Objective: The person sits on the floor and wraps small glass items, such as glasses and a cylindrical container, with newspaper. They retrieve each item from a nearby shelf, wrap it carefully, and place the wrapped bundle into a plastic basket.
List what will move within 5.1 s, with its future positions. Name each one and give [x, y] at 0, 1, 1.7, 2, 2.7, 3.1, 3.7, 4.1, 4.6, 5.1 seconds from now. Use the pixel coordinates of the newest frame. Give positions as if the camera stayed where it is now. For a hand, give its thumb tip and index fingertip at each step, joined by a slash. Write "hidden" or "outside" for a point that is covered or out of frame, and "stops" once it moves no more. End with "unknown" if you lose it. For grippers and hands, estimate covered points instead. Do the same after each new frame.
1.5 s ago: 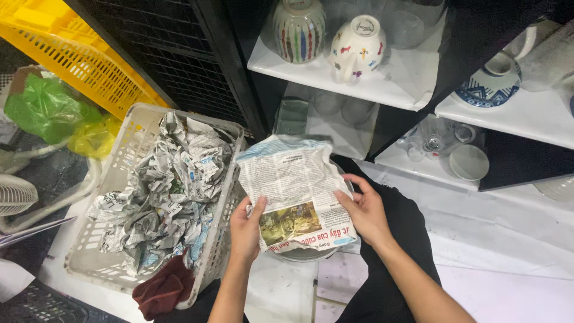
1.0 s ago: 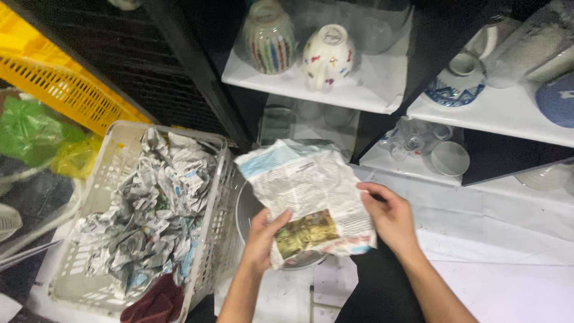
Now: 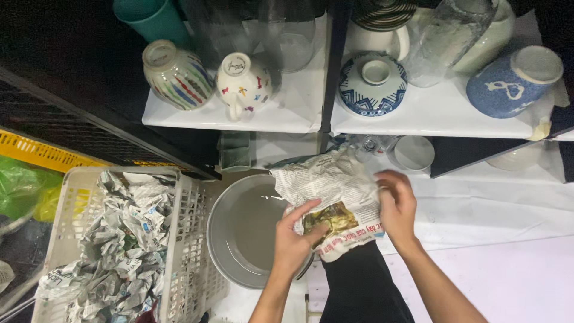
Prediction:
newspaper sheet with red headline and pale blue band: [330, 201] [342, 205] [261, 215] [213, 234] [184, 215] [180, 220] [181, 215] [181, 216] [207, 229] [215, 208]
small clear glass with red dot: hidden [423, 148] [295, 217] [228, 233] [187, 255] [188, 257] [187, 255] [180, 259] [191, 261] [198, 250]
left hand: [327, 226]/[320, 200] [335, 238]/[324, 195] [257, 261]/[216, 209] [210, 271]/[156, 239] [169, 261]/[194, 237] [196, 267]/[196, 238] [194, 263]/[195, 242] [195, 262]/[195, 258] [208, 261]/[212, 254] [200, 259]/[209, 244]
right hand: [383, 187]/[378, 174] [403, 145]/[423, 131] [330, 206]/[325, 188] [268, 210]/[264, 195] [230, 243]/[222, 223] [230, 246]/[222, 224] [229, 219]/[224, 204] [243, 248]/[216, 217] [234, 255]/[221, 223] [239, 215]/[238, 210]

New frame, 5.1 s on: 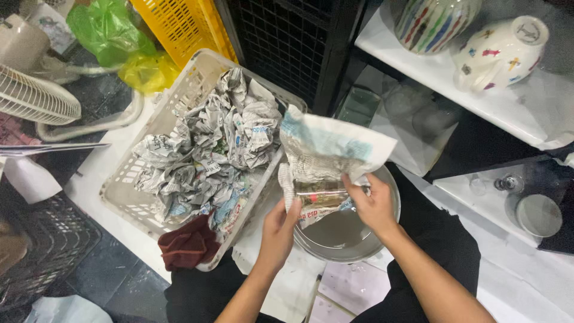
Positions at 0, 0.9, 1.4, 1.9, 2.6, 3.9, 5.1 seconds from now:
newspaper sheet with red headline and pale blue band: [330, 163] [316, 164] [305, 174] [308, 171] [318, 189] [325, 195] [329, 194]
left hand: [299, 203]/[307, 194] [313, 214]/[307, 213] [297, 200]/[304, 197] [302, 206]/[262, 174] [301, 200]/[303, 187] [301, 195]/[319, 194] [323, 214]/[307, 179]
right hand: [347, 183]/[344, 177] [340, 183]/[332, 178] [328, 213]/[332, 178] [331, 189]/[328, 179] [339, 186]/[341, 192] [357, 188]/[362, 170] [341, 185]/[337, 182]

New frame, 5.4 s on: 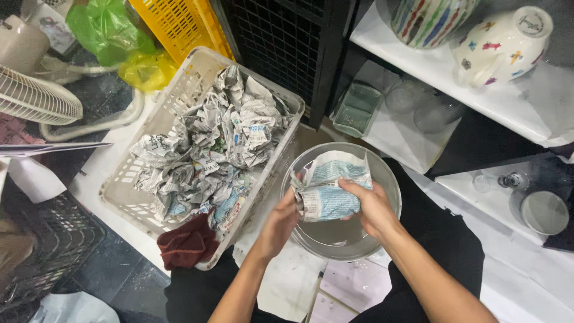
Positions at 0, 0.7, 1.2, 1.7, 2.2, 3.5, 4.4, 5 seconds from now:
newspaper sheet with red headline and pale blue band: [332, 192] [323, 210] [316, 206] [316, 210] [320, 204] [313, 215] [326, 221] [317, 216]
left hand: [293, 207]/[304, 177] [304, 216]/[311, 209] [295, 202]/[303, 202] [301, 204]/[309, 198] [291, 214]/[297, 189] [296, 201]/[301, 197] [330, 240]/[315, 218] [333, 237]/[324, 219]
right hand: [343, 182]/[338, 181] [332, 192]/[326, 196] [335, 199]/[332, 190] [322, 219]/[322, 199] [334, 195]/[332, 188] [312, 221]/[315, 206] [322, 198]/[328, 205] [307, 185]/[310, 202]

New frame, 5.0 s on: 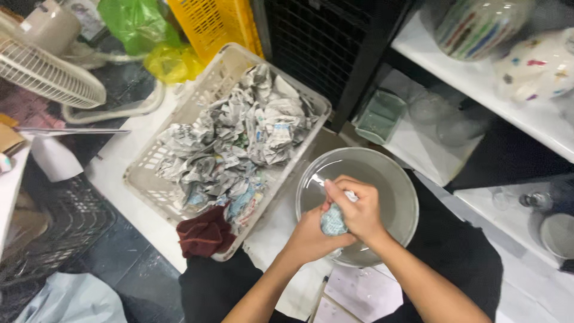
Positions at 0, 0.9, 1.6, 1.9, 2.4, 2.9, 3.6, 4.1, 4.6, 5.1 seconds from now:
newspaper sheet with red headline and pale blue band: [335, 217] [238, 185] [247, 191] [245, 197] [246, 202] [249, 201] [257, 190] hidden hidden hidden
newspaper sheet with blue headline: [280, 126] [280, 126] [280, 126] [280, 126] [280, 126] [280, 126] [283, 130] [257, 144] [238, 166] [241, 171]
left hand: [350, 239]/[341, 221] [240, 202]/[230, 169] [253, 203]/[239, 184] [259, 206]/[239, 194] [256, 213]/[237, 196] [258, 210]/[240, 195] [252, 191]/[236, 186] [257, 170]/[240, 154] [233, 173]/[229, 159] [211, 171]/[225, 152]
right hand: [328, 186]/[330, 203] [236, 160]/[238, 166] [246, 184]/[260, 184] [249, 194]/[255, 191] [260, 200]/[253, 198] [264, 206]/[254, 190] [281, 153]/[279, 124] [264, 140]/[273, 145] [270, 133]/[272, 127] [268, 137]/[264, 125]

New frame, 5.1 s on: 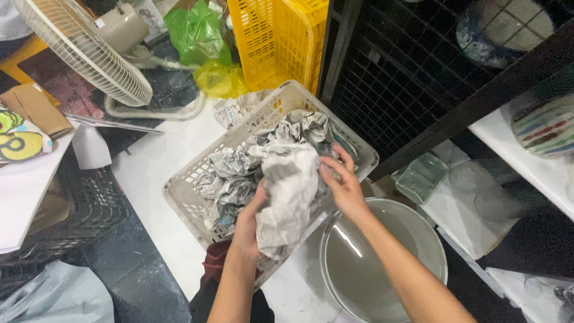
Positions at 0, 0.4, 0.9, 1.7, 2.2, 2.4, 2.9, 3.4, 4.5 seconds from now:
newspaper sheet with blue headline: [289, 196] [308, 189] [353, 206] [344, 218] [326, 217] [321, 214] [321, 204] [312, 201] [315, 182]
left hand: [263, 191]/[273, 173] [270, 201]/[289, 182] [282, 225]/[280, 218] [307, 203]/[307, 187] [297, 189]/[297, 179] [289, 184]/[288, 178] [254, 176]/[271, 160] [293, 221]/[285, 194] [286, 228]/[295, 223]
right hand: [319, 169]/[317, 157] [338, 197]/[300, 201] [398, 203]/[394, 187] [430, 268]/[392, 214] [347, 288]/[346, 249] [372, 245]/[369, 231] [397, 220]/[387, 211] [370, 226]/[367, 221] [357, 200]/[366, 190]

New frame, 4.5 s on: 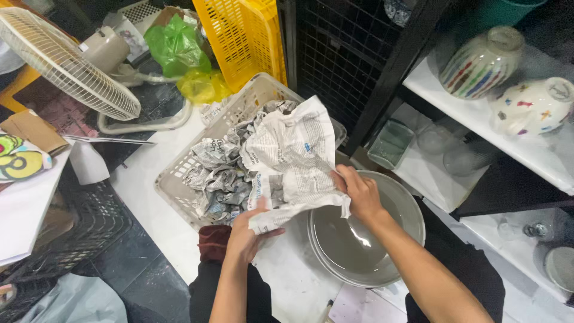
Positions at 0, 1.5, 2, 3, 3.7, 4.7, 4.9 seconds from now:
newspaper sheet with blue headline: [294, 166] [328, 176] [322, 167] [294, 177] [284, 170] [289, 162] [285, 163]
tall clear cylindrical glass: [466, 158] [476, 181] [478, 177] [350, 200] [324, 209] [304, 214] [301, 211]
left hand: [269, 209]/[279, 205] [320, 243]/[318, 200] [294, 223]/[254, 170] [254, 210]/[281, 196] [254, 207]/[283, 188] [273, 207]/[309, 192] [264, 204]/[301, 187]
right hand: [333, 177]/[339, 166] [455, 157]/[478, 153] [468, 175]/[486, 175] [356, 200]/[351, 190] [351, 218]/[353, 190] [323, 236]/[327, 204] [323, 231]/[327, 198]

